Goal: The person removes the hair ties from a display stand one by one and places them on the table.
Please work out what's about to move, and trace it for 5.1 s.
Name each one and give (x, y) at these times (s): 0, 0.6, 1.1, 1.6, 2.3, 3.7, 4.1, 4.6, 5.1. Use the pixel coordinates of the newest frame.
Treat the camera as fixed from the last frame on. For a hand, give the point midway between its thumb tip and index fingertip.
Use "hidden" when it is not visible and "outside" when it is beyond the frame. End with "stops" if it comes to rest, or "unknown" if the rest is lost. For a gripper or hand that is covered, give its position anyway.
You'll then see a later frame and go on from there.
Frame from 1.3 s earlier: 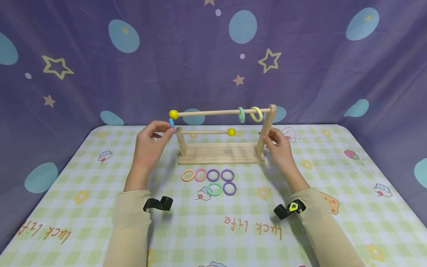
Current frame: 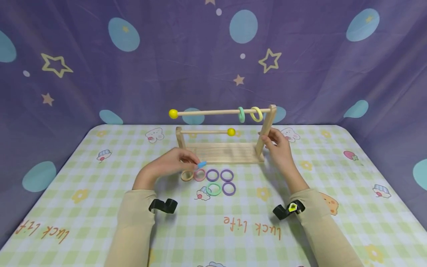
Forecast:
blue hair tie: (201, 165) (201, 172) (202, 179) (202, 185) stops
left hand: (191, 166) (190, 174) (192, 181) (193, 184) (194, 186) (209, 144) (215, 139) (214, 136) (219, 136)

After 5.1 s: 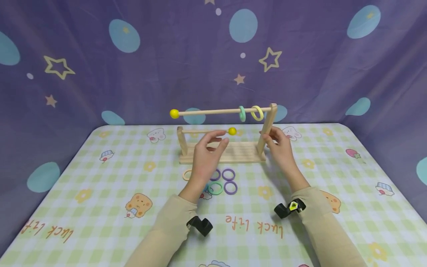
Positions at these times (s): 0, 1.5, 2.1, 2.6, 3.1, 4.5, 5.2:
thick mint green hair tie: (242, 113) (243, 113) (239, 113) (235, 113) (231, 115) (199, 116) (184, 115)
left hand: (220, 135) (237, 117) (233, 118) (229, 118) (222, 119) (188, 121) (173, 121)

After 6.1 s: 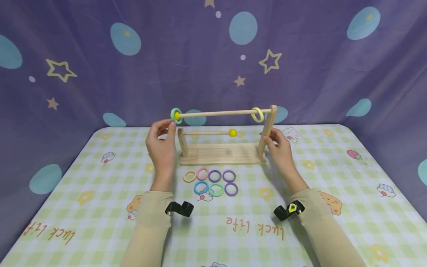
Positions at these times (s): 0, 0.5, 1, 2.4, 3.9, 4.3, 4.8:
thick mint green hair tie: (176, 116) (173, 116) (167, 117) (193, 151) (194, 174) (188, 182) (185, 187)
left hand: (165, 121) (163, 121) (159, 121) (181, 152) (186, 173) (182, 181) (182, 184)

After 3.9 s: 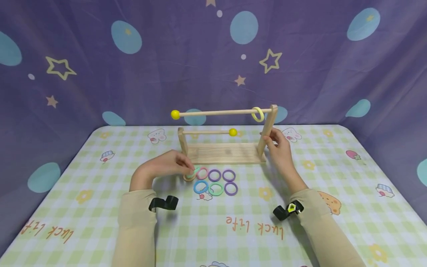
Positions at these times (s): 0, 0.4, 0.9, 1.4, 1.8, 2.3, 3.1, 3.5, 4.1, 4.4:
thick mint green hair tie: (194, 173) (189, 181) (185, 186) stops
left hand: (186, 172) (182, 180) (182, 183) (190, 168) (196, 157) (207, 147) (214, 133) (223, 130) (240, 125) (246, 121)

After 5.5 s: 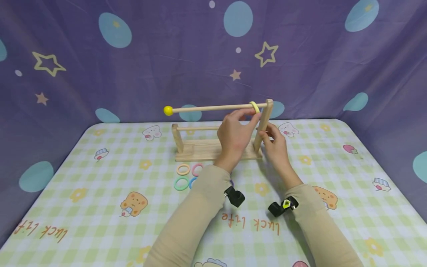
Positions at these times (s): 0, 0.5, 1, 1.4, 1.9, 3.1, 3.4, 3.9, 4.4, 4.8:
yellow hair tie: (255, 108) (254, 108) (249, 109) (242, 109) (234, 108) (217, 108) (213, 109) (206, 110) (198, 112) (191, 112)
left hand: (251, 112) (249, 112) (244, 113) (234, 114) (224, 112) (208, 112) (205, 113) (198, 115) (190, 117) (184, 117)

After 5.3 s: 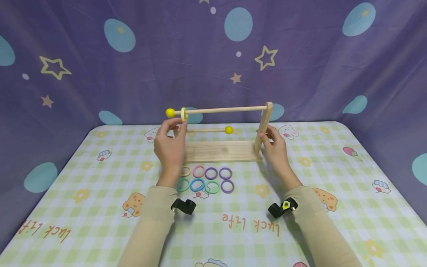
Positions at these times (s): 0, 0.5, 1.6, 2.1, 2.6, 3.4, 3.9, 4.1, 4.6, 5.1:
yellow hair tie: (184, 115) (181, 115) (175, 116) (169, 114) (164, 113) (165, 121) (169, 139) (170, 149) (170, 164) (173, 167)
left hand: (177, 120) (173, 121) (166, 121) (161, 119) (156, 118) (154, 123) (161, 141) (163, 150) (165, 163) (165, 169)

